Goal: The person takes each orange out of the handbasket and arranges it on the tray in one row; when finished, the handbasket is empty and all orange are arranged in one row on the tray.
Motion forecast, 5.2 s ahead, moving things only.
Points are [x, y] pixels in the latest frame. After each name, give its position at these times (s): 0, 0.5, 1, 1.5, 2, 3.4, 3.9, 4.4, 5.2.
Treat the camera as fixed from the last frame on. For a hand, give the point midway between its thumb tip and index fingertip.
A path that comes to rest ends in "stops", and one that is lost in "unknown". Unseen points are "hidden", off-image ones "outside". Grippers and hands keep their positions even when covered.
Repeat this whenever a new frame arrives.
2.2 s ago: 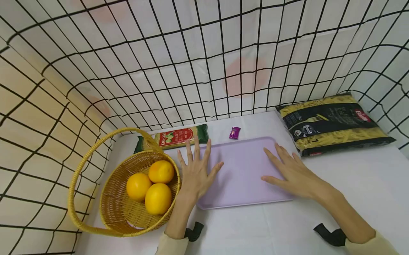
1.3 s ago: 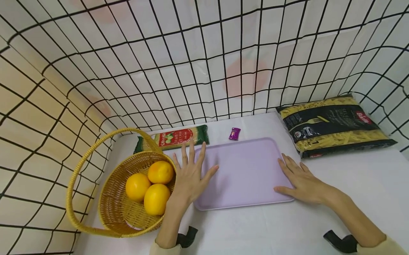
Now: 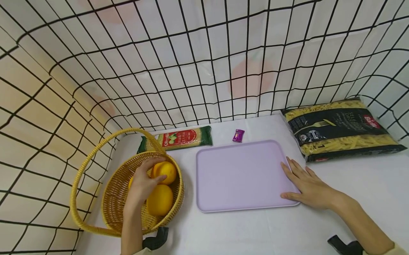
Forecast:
orange: [165, 172] [165, 173] [165, 174] [166, 178] [167, 182] [169, 168] [199, 155] [207, 155] [204, 156]
left hand: [168, 168] [170, 171] [172, 172] [176, 174] [175, 178] [175, 162] [205, 151] [213, 149] [208, 149]

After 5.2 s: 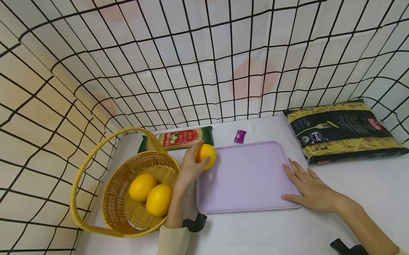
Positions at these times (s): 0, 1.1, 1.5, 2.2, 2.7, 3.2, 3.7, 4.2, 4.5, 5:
orange: [159, 200] [159, 200] [159, 200] [159, 200] [159, 200] [159, 200] [157, 205] [158, 204] [158, 197] [161, 192]
left hand: [209, 150] [209, 149] [209, 149] [206, 149] [187, 152] [168, 180] [169, 194] [171, 194] [172, 185] [172, 180]

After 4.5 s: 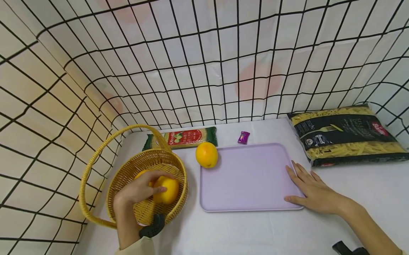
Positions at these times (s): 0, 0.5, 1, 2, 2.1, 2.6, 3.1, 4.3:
orange: [166, 190] [168, 185] [171, 180] [171, 179] [172, 179] [170, 178] [164, 169] [240, 161]
left hand: [176, 183] [176, 178] [180, 173] [180, 175] [181, 175] [179, 173] [170, 165] [248, 158]

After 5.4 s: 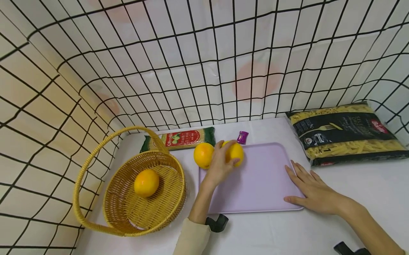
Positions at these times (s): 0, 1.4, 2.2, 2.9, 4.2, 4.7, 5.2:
left hand: [241, 150] [238, 148] [236, 148] [212, 143] [151, 167] [155, 176] [156, 178]

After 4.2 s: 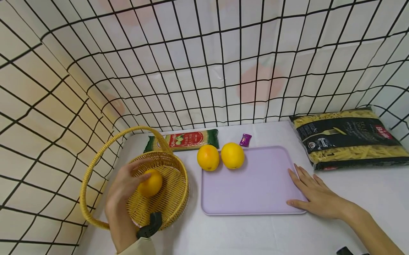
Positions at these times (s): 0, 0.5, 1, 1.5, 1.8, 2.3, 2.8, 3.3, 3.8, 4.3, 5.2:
orange: [150, 183] [150, 183] [151, 183] [155, 180] [156, 179] [156, 179] [160, 172] [180, 171] [230, 166] [265, 160] [260, 155]
left hand: [155, 167] [158, 176] [160, 178] [162, 175] [164, 173] [164, 172] [165, 166] [186, 166] [239, 162] [273, 157] [267, 151]

